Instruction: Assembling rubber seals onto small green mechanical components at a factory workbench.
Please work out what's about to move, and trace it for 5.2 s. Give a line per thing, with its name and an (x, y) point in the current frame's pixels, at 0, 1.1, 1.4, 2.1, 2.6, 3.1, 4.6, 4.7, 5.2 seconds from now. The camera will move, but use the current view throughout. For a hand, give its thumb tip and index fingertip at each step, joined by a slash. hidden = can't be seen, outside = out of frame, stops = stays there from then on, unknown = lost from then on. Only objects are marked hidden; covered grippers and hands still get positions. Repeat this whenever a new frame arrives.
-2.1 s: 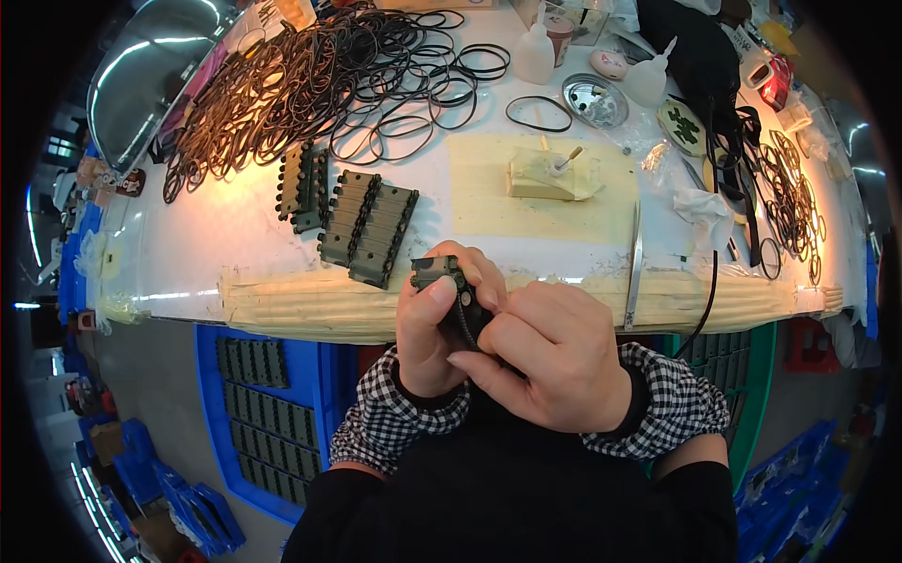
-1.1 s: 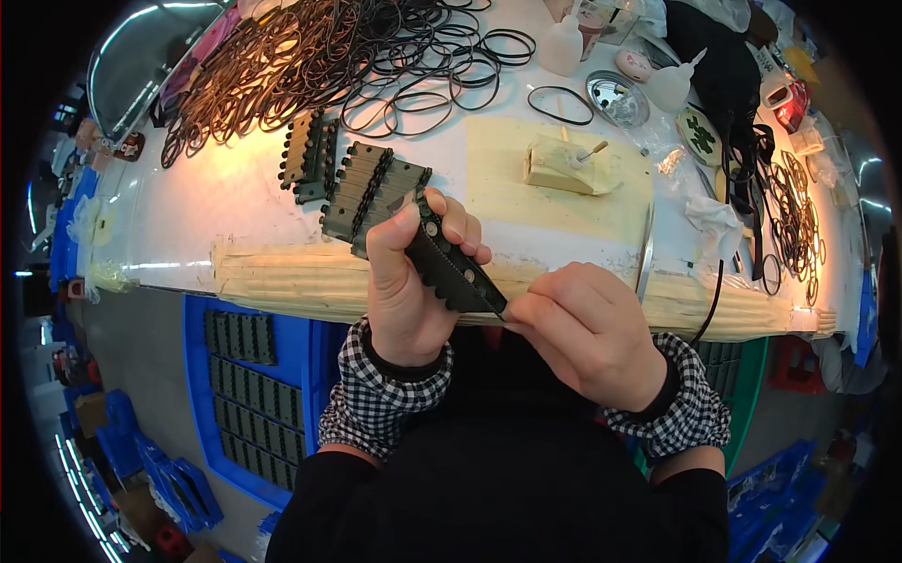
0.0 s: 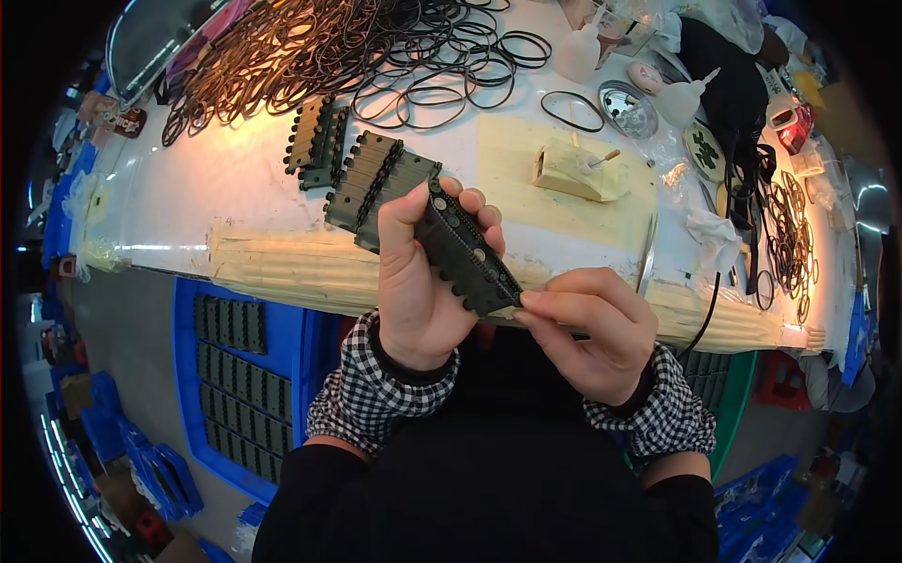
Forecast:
green plastic wheeled component: (465, 256) (449, 267) (463, 268) (456, 262) (463, 269) (462, 267) (514, 271) (518, 279) (532, 251)
black rubber seal band: (474, 258) (463, 272) (468, 270) (460, 264) (467, 269) (465, 272) (543, 261) (548, 268) (535, 255)
left hand: (407, 181)/(442, 188) (391, 218)/(435, 212) (401, 210)/(438, 206) (399, 204)/(433, 201) (402, 217)/(434, 210) (405, 224)/(447, 219) (543, 278)/(535, 257) (550, 280)/(544, 256) (510, 196)/(542, 214)
right hand: (521, 318)/(530, 299) (507, 328)/(521, 318) (509, 329)/(536, 298) (505, 337)/(525, 304) (503, 335)/(521, 301) (509, 328)/(524, 305) (557, 272)/(565, 267) (562, 276)/(570, 271) (615, 168)/(618, 154)

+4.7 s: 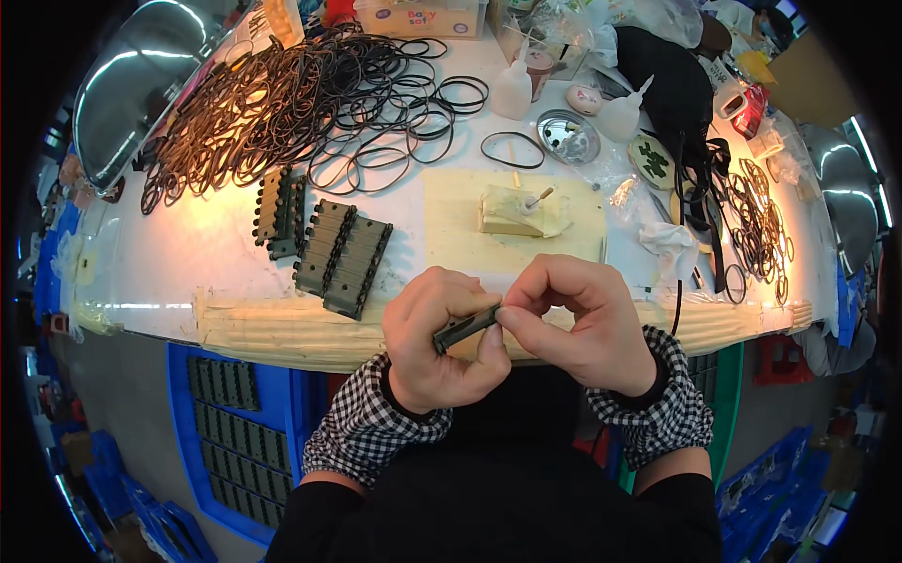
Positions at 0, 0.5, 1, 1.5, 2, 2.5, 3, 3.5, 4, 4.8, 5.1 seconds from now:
green plastic wheeled component: (467, 327) (479, 298) (482, 308) (479, 309) (479, 311) (477, 310) (474, 309) (478, 312) (478, 311) (468, 296) (467, 279)
black rubber seal band: (493, 312) (482, 301) (485, 309) (482, 310) (481, 312) (480, 311) (476, 311) (479, 313) (479, 312) (487, 300) (492, 267)
thin glue applicator needle: (543, 196) (546, 195) (527, 236) (515, 239) (520, 239) (521, 242) (541, 194) (521, 237) (516, 239) (546, 194) (551, 217)
left hand: (498, 323)/(488, 303) (451, 250)/(485, 262) (452, 263)/(493, 279) (448, 263)/(494, 279) (447, 263)/(502, 261) (444, 262)/(499, 260) (442, 258)/(486, 262) (450, 257)/(497, 251) (446, 258)/(495, 253) (470, 268)/(479, 246) (497, 283)/(471, 241)
right hand: (507, 319)/(514, 312) (554, 202)/(555, 188) (548, 216)/(538, 217) (543, 218)/(530, 221) (546, 220)/(536, 222) (540, 228)/(532, 229) (556, 189)/(563, 184) (544, 215)/(532, 216) (537, 218)/(529, 220) (561, 187)/(570, 184) (564, 209)/(578, 204)

